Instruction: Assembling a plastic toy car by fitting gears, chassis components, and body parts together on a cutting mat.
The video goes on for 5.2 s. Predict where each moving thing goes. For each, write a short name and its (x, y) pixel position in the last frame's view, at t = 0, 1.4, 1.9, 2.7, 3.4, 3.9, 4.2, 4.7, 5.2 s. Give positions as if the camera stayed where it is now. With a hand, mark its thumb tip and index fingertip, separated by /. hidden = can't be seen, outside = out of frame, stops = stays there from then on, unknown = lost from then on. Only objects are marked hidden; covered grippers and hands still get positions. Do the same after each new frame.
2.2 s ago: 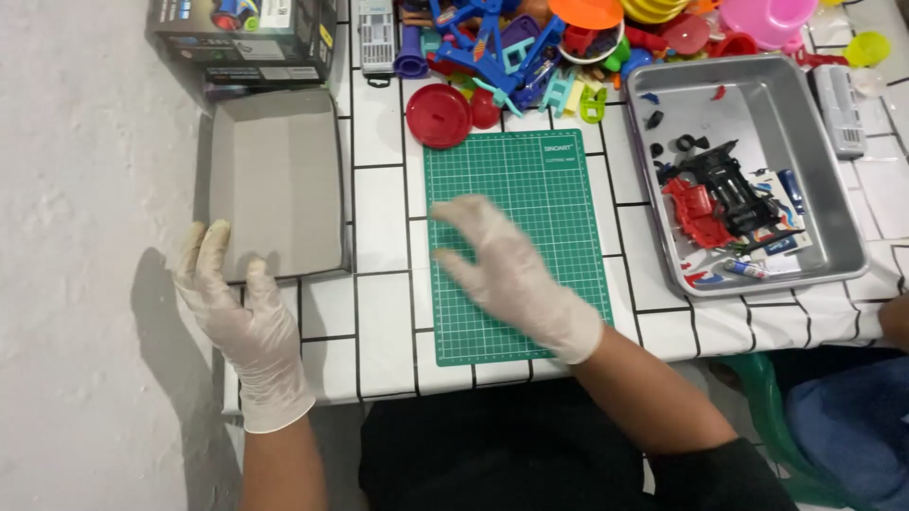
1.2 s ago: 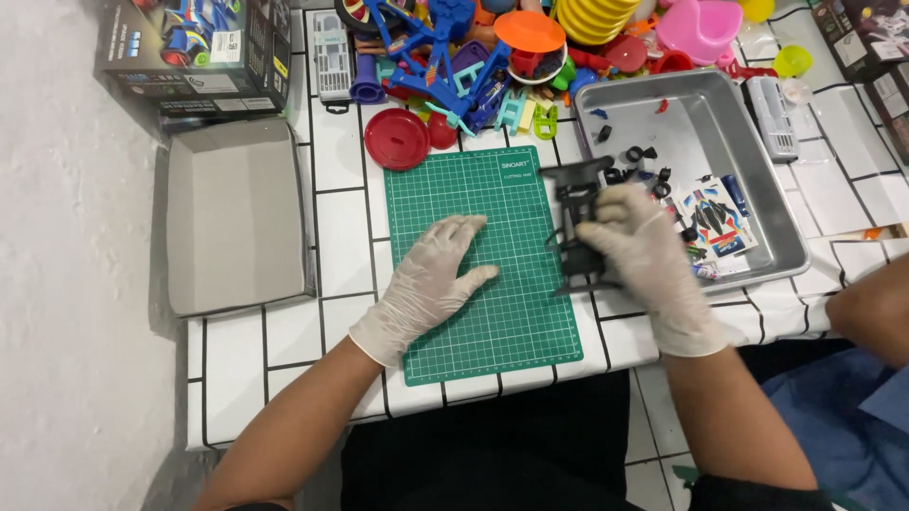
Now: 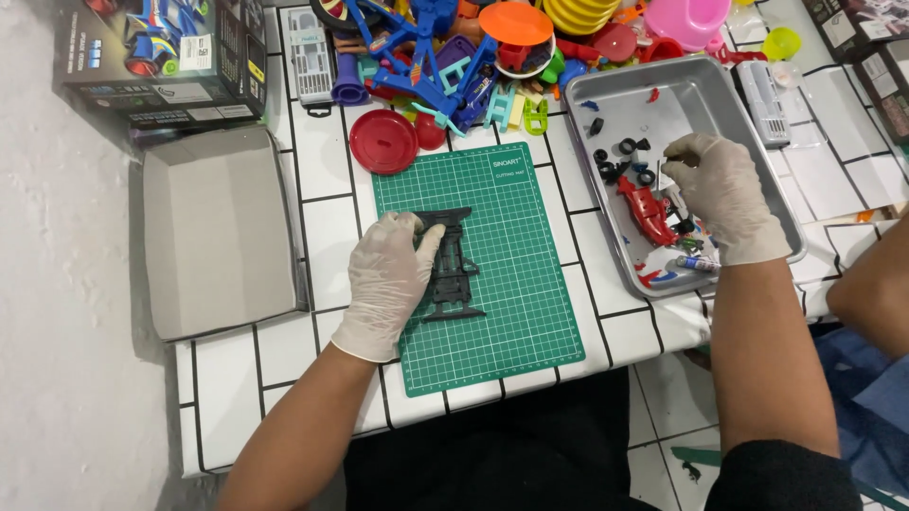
black toy car chassis: (449, 264) (462, 283) stops
small black wheel: hidden (495, 230) (501, 238) hidden hidden hidden hidden (518, 233) (518, 233)
small black wheel: hidden hidden hidden hidden hidden hidden (660, 141) (507, 206) (499, 213)
left hand: (440, 227)/(416, 233) (486, 235)/(487, 215) (497, 241)/(504, 216) (492, 229)/(480, 200) (615, 156)/(609, 156) (605, 139)/(611, 151) (625, 127)/(633, 113) (506, 210)/(498, 189) (505, 221)/(483, 168)
right hand: (667, 169)/(667, 160) (490, 238)/(492, 226) (496, 244)/(503, 223) (512, 244)/(515, 221) (625, 165)/(623, 152) (614, 174)/(615, 159) (653, 157)/(659, 120) (502, 222)/(512, 190) (498, 229)/(510, 193)

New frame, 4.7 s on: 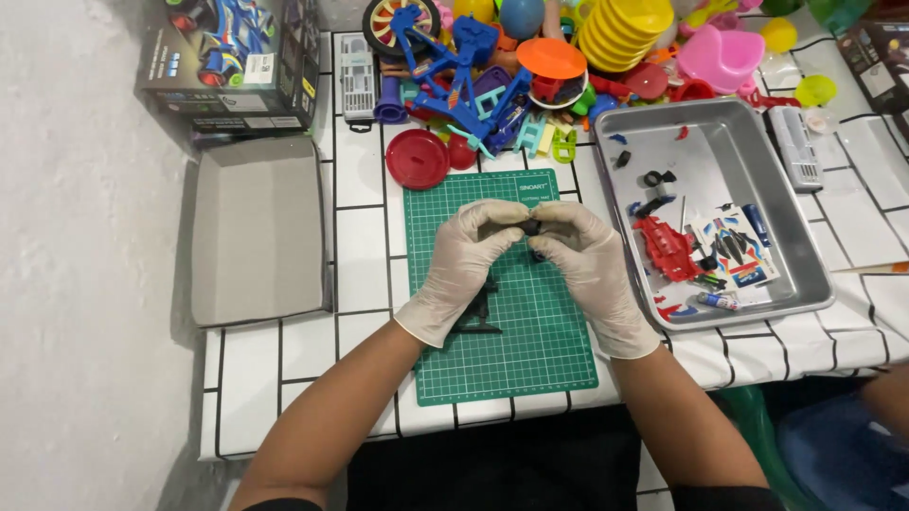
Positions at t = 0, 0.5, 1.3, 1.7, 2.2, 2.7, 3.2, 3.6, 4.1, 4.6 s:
small black wheel: (530, 227) (522, 233) (527, 237) (527, 239) (548, 219) (543, 225) (549, 226) (552, 238) (546, 234) (542, 229)
left hand: (528, 231)/(523, 210) (527, 240)/(510, 189) (536, 242)/(523, 195) (533, 241)/(520, 200) (517, 226)/(500, 181) (491, 218)/(486, 187) (539, 257)/(537, 235) (532, 258)/(534, 250) (531, 264)/(531, 261) (527, 256)/(530, 248)
right hand: (524, 242)/(535, 212) (519, 248)/(533, 214) (525, 246)/(530, 227) (524, 247)/(527, 236) (548, 219)/(557, 200) (555, 215)/(545, 204) (547, 231)/(536, 216) (558, 251)/(547, 229) (560, 252)/(545, 237) (557, 246)/(547, 224)

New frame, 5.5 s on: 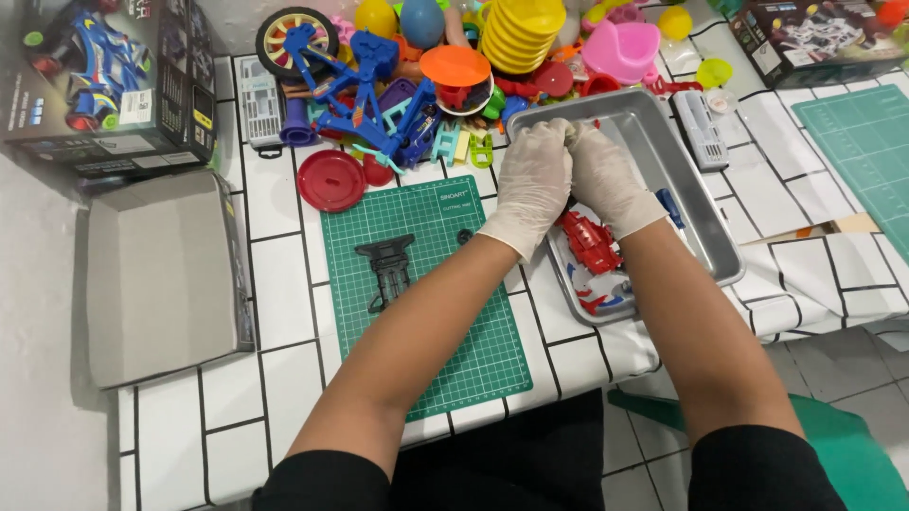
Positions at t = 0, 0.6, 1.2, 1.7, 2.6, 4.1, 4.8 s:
small black wheel: (464, 236) (464, 236) (464, 236) (464, 236) (464, 236) (464, 236) (462, 257)
small black wheel: hidden (644, 149) (476, 217) (419, 257) (420, 269) (459, 260) hidden
left hand: (563, 149)/(566, 143) (575, 166)/(577, 174) (446, 224)/(452, 197) (417, 260)/(415, 233) (423, 281)/(410, 248) (435, 263)/(438, 235) (470, 269)/(463, 249)
right hand: (559, 157)/(550, 139) (635, 158)/(646, 142) (468, 237)/(480, 215) (412, 271)/(419, 241) (419, 275)/(413, 250) (463, 255)/(458, 246) (464, 245)/(460, 241)

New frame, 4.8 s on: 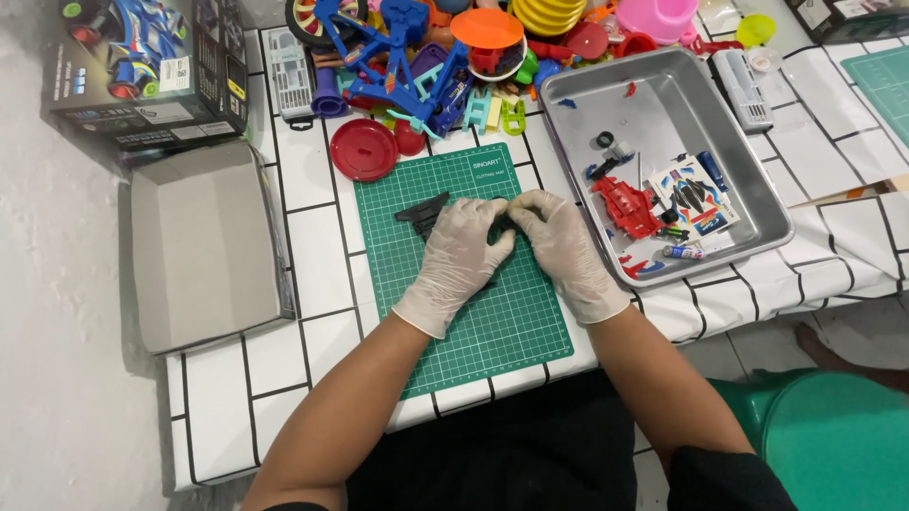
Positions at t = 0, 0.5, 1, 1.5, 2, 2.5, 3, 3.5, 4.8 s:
small black wheel: (503, 221) (501, 215) (501, 203) (504, 212) stops
small black wheel: (605, 139) (605, 139) (605, 139) (605, 139) (564, 157) (508, 181) (447, 218) (454, 227) (482, 187)
left hand: (512, 232)/(504, 212) (508, 226)/(508, 203) (501, 222)/(498, 202) (595, 166)/(596, 153) (599, 137)/(604, 130) (500, 180)/(504, 158) (452, 224)/(446, 191) (459, 236)/(452, 209) (443, 252)/(438, 203)
right hand: (507, 207)/(503, 203) (540, 198)/(540, 193) (690, 195)/(690, 181) (673, 204)/(682, 184) (649, 190)/(668, 162) (496, 201)/(512, 172) (448, 234)/(456, 197) (454, 239)/(459, 216) (491, 194)/(484, 176)

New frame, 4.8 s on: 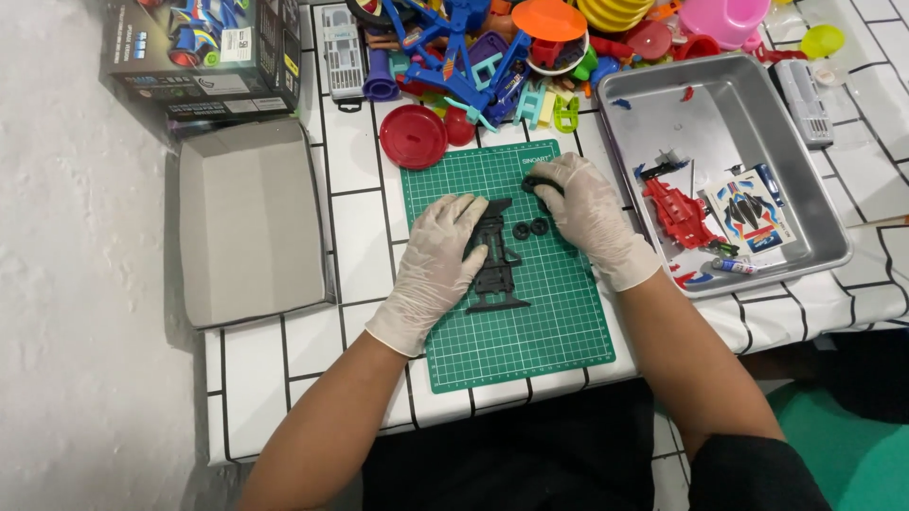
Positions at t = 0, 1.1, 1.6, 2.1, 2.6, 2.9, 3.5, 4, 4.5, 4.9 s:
small black wheel: (538, 226) (538, 226) (538, 226) (538, 226) (549, 236) (548, 236) (545, 236) (554, 232) (556, 251) (572, 254)
thin metal axle: (692, 176) hidden hidden hidden hidden hidden (547, 226) (544, 231) (540, 235) (538, 239)
left hand: (486, 246)/(487, 197) (505, 247)/(499, 191) (504, 249)/(501, 195) (544, 249)/(545, 209) (548, 245)/(540, 229) (549, 245)/(542, 228) (551, 245)/(543, 227) (491, 226)/(481, 186) (496, 237)/(477, 193) (516, 253)/(511, 202)
right hand: (538, 191)/(532, 172) (688, 177)/(698, 188) (697, 175)/(701, 179) (582, 218)/(581, 207) (550, 233)/(550, 223) (550, 233)/(549, 225) (548, 234)/(548, 225) (565, 231)/(571, 228) (557, 259)/(542, 237) (550, 263)/(552, 240)

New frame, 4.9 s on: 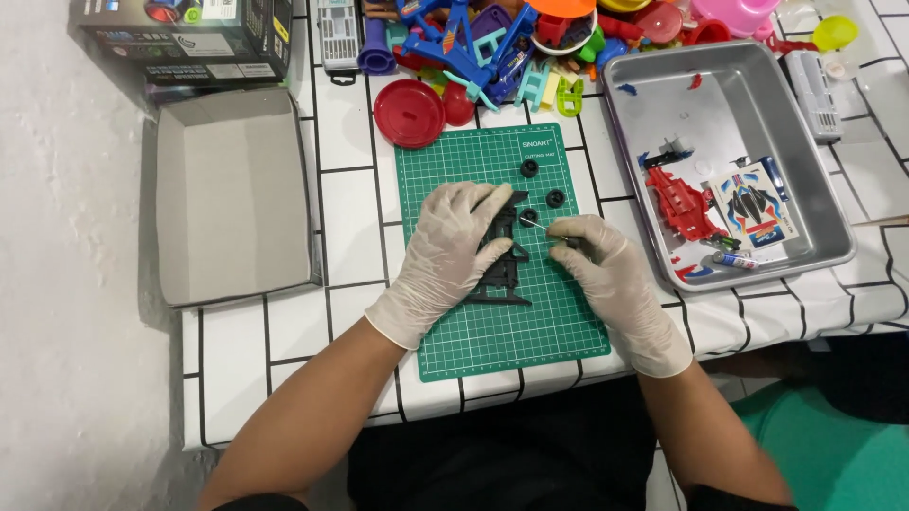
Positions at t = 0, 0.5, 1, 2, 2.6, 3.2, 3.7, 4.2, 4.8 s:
black toy car chassis: (500, 251) (485, 239) (488, 230) (512, 240) (519, 243) (510, 241) (513, 243) (495, 241) (447, 169)
small black wheel: (555, 199) (555, 199) (555, 199) hidden hidden hidden hidden hidden (532, 216)
small black wheel: (571, 241) (571, 240) (573, 227) (562, 217) (558, 217) (558, 215) (547, 206) hidden hidden
thin metal axle: (535, 224) (532, 218) (534, 211) (527, 207) (528, 209) (522, 207) (516, 205) (498, 239) (463, 208)
left hand: (513, 239)/(510, 185) (472, 224)/(453, 163) (468, 212)/(458, 154) (507, 224)/(487, 187) (524, 230)/(504, 195) (514, 222)/(494, 191) (513, 228)/(491, 196) (436, 182)/(525, 200) (449, 202)/(465, 160)
right hand: (547, 250)/(551, 227) (547, 240)/(543, 218) (547, 232)/(556, 210) (551, 229)/(564, 201) (548, 228)/(561, 205) (550, 225)/(563, 205) (540, 219)/(549, 205) (500, 207)/(482, 188) (528, 231)/(530, 205)

